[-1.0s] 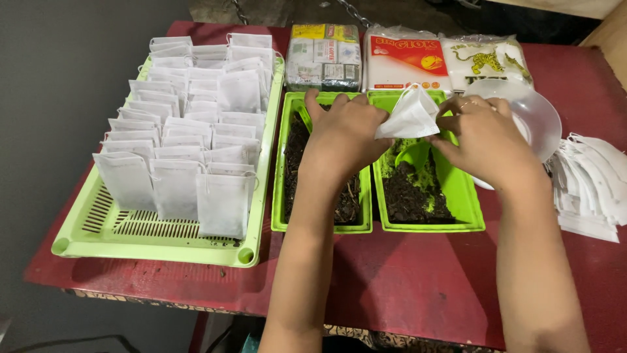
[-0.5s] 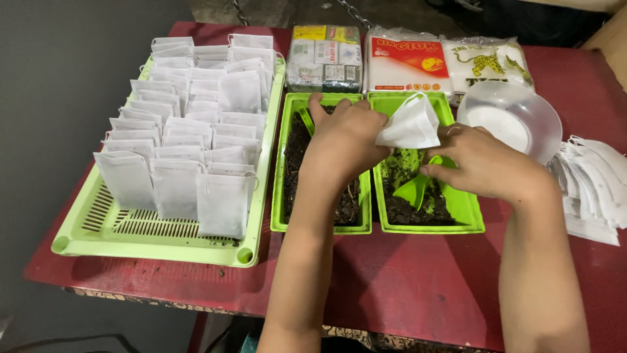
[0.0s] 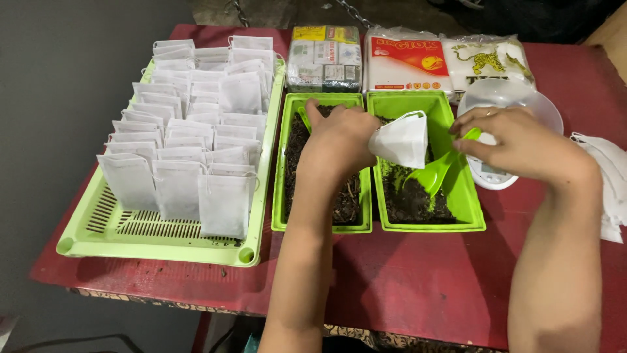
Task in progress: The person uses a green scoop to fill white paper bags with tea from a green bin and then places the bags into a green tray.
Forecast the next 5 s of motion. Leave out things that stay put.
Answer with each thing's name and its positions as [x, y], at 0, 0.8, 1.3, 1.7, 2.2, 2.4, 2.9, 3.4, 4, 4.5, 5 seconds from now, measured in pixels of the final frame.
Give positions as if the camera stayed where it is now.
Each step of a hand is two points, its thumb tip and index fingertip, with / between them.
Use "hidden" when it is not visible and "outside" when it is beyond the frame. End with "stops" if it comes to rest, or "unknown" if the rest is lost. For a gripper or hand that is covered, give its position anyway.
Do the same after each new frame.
white paper tea bag: [402, 141] [408, 138] [399, 126] [389, 119] [391, 122] [391, 121] [393, 125] [393, 125] [390, 141] [407, 145] [384, 127]
green plastic scoop: [441, 167] [474, 113] [470, 89] [458, 150] [438, 148] [438, 170] [430, 184] [442, 153] [478, 130] [475, 114] [475, 113]
left hand: [358, 149]/[369, 150] [404, 170]/[376, 159] [399, 153]/[371, 147] [387, 142]/[358, 152] [388, 149]/[363, 148] [389, 148]/[363, 151] [390, 156]/[363, 147] [391, 154]/[364, 157] [359, 158]/[357, 152] [403, 169]/[376, 164] [378, 150]/[356, 147]
right hand: [459, 145]/[457, 140] [510, 93]/[508, 102] [528, 88]/[520, 82] [479, 133]/[483, 135] [453, 141]/[453, 136] [452, 157]/[451, 157] [433, 165]/[436, 157] [453, 138]/[456, 132] [511, 108]/[510, 106] [520, 108]/[515, 101] [518, 95]/[519, 97]

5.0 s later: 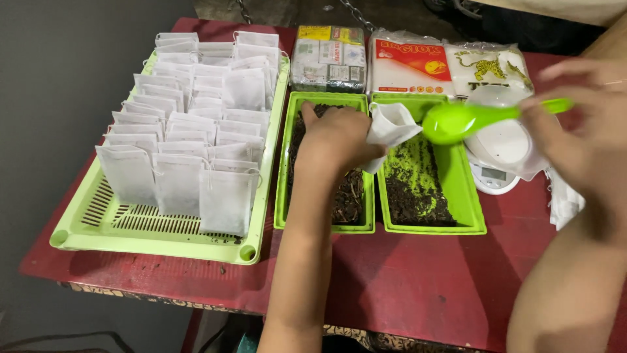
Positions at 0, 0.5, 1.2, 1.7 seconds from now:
white paper tea bag: [391, 127] [401, 131] [422, 119] [429, 126]
green plastic scoop: [482, 117] [431, 170] [426, 179] [426, 179]
left hand: [385, 151]/[362, 146] [392, 155]/[373, 152] [420, 155]/[399, 137] [419, 130]/[412, 141]
right hand: [526, 101]/[526, 103] [447, 159]/[459, 158] [429, 133]/[433, 132] [448, 115]/[450, 112]

